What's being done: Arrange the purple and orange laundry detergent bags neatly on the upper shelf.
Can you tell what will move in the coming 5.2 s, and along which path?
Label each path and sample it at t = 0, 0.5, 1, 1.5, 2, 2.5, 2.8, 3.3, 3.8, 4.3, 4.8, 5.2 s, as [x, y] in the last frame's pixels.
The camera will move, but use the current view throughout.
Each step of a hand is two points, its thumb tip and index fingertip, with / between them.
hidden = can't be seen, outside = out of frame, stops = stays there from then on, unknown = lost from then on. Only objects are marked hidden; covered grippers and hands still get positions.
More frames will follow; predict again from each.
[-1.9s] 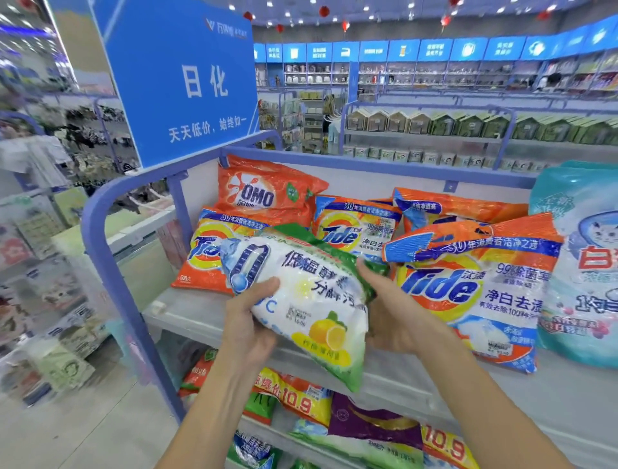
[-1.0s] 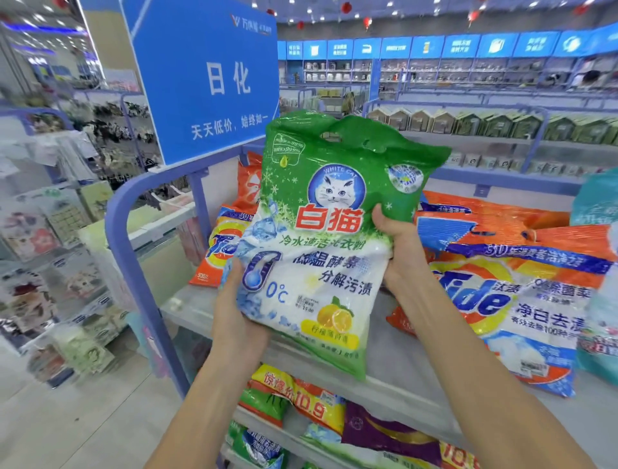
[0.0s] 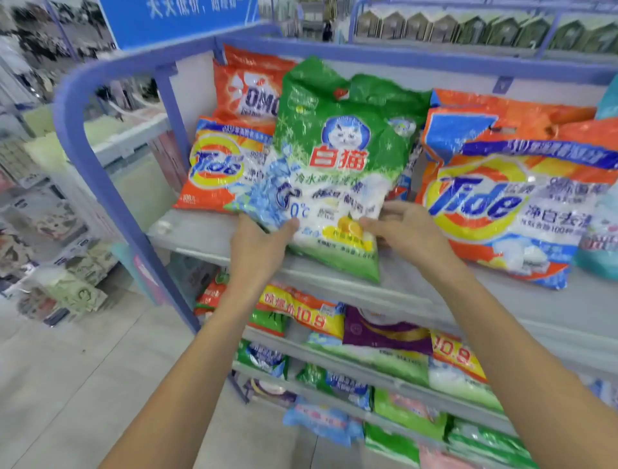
green White Cat detergent bag: [333, 174] [308, 180] stops
purple lavender detergent bag: [386, 331] [386, 331] [386, 331] [396, 323] [442, 356] [446, 390] [440, 410] [481, 412] [440, 385] [438, 380] [435, 383] [444, 402]
small orange Tide detergent bag: hidden [525, 380] [525, 380] [525, 380] [525, 380] [525, 380] [525, 380] [525, 380] [517, 368] [508, 387] [498, 384] [524, 414]
left hand: [295, 218]/[271, 217] [323, 361]/[305, 324] [359, 412]/[344, 370] [358, 343]/[366, 321] [451, 373]/[467, 358] [428, 381]/[406, 343] [432, 434]/[425, 404] [473, 438]/[450, 394] [423, 399]/[415, 375] [414, 388]/[410, 369] [419, 398]/[410, 374] [428, 425]/[413, 387]
right hand: [356, 222]/[362, 220] [415, 406]/[416, 367] [446, 451]/[455, 423] [419, 408]/[428, 380] [423, 410]/[425, 389] [441, 383]/[435, 377] [453, 386]/[444, 379] [515, 399]/[507, 399] [531, 379]/[541, 391] [511, 409]/[522, 434] [522, 400]/[518, 377] [544, 440]/[543, 423]

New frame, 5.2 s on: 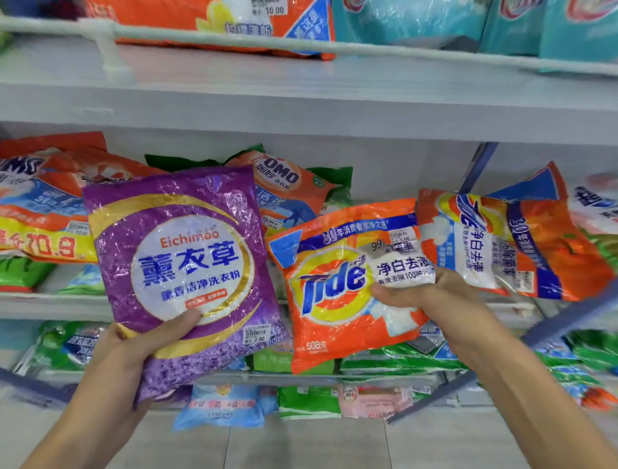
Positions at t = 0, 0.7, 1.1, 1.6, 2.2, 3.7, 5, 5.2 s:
purple lavender detergent bag: [188, 276] hidden hidden hidden hidden hidden outside outside
small orange Tide detergent bag: [352, 280] [447, 153] hidden outside outside stops

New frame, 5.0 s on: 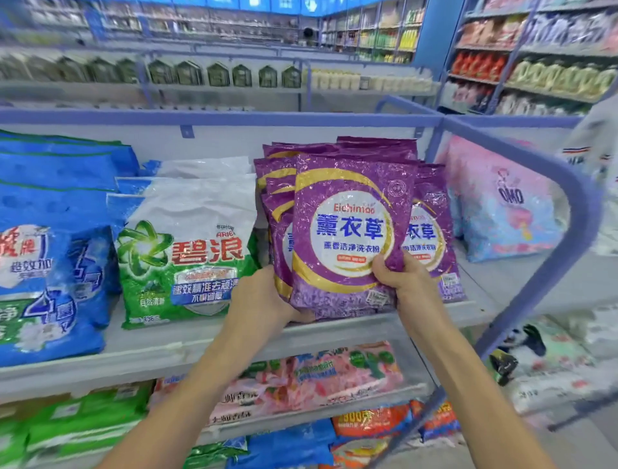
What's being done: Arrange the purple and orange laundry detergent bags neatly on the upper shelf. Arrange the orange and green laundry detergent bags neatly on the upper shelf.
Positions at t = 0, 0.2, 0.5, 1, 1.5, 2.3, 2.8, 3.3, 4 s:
purple lavender detergent bag: [348, 237] [351, 221] [346, 217] [331, 251] [341, 257] [247, 319] hidden hidden hidden
left hand: [322, 312]/[294, 288] [320, 295]/[291, 277] [311, 288]/[282, 265] [313, 298]/[294, 273] [316, 294]/[294, 286] outside unknown
right hand: [372, 257]/[368, 250] [361, 245]/[359, 232] [353, 246]/[352, 234] [340, 279]/[364, 248] [346, 287]/[367, 254] outside outside outside outside

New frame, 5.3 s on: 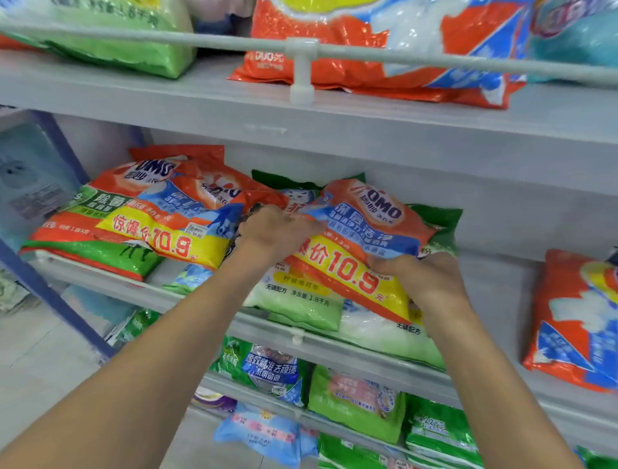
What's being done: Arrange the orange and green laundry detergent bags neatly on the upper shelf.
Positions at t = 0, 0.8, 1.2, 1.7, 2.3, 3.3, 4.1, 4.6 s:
green White Cat detergent bag: [111, 29] [111, 29] [111, 29] [111, 29] [111, 29] outside outside outside
orange OMO detergent bag: [357, 242] [278, 399] outside outside outside outside outside outside
left hand: [335, 219]/[297, 230] [181, 417]/[208, 362] unknown
right hand: [363, 259]/[380, 261] [313, 453]/[303, 384] unknown

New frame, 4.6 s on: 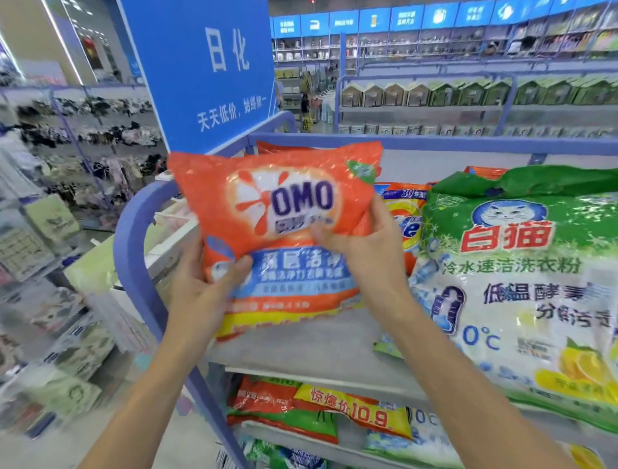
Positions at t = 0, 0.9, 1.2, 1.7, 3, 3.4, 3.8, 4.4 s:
orange OMO detergent bag: [285, 237] [418, 240] [511, 208] [617, 221] [290, 206] [291, 228] [293, 226] [284, 228]
small orange Tide detergent bag: hidden [276, 267] [320, 267] [360, 234] [336, 244] [336, 244] [336, 244] [367, 252]
left hand: [247, 260]/[227, 227] [271, 291]/[261, 280] [309, 292]/[300, 266] [346, 258]/[334, 232] [259, 216]/[240, 203] [257, 225]/[243, 208] [260, 179]/[236, 159] [319, 236]/[301, 198]
right hand: [311, 236]/[337, 198] [438, 211]/[466, 193] [550, 175]/[589, 163] outside [304, 190]/[329, 172] [333, 170]/[343, 175] [338, 153]/[343, 155] [372, 224]/[381, 217]

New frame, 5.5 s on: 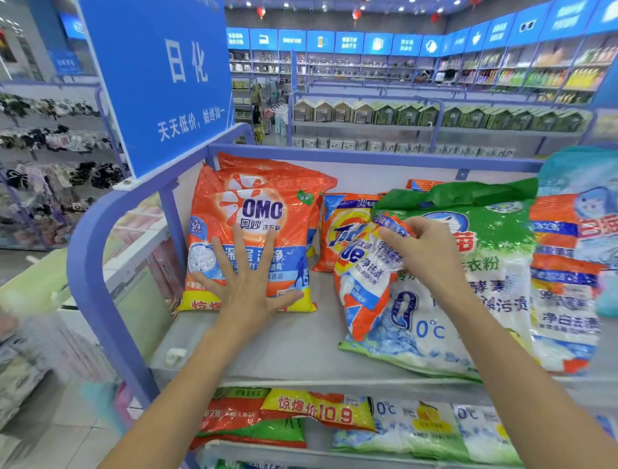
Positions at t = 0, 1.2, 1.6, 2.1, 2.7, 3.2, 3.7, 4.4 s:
green White Cat detergent bag: [459, 280] [449, 284] [443, 284] [447, 276] [598, 299] outside outside outside
orange OMO detergent bag: [251, 242] [236, 243] stops
small orange Tide detergent bag: [369, 276] [365, 285] [361, 289] [358, 299] [362, 317] stops
left hand: [304, 289]/[269, 232] [368, 330]/[353, 288] [350, 308]/[339, 272] [365, 285]/[351, 254] [590, 287]/[526, 266] outside outside outside/[425, 458]
right hand: [375, 232]/[388, 234] [475, 262]/[491, 277] [472, 252]/[478, 253] [494, 235]/[502, 246] outside outside outside outside/[544, 464]

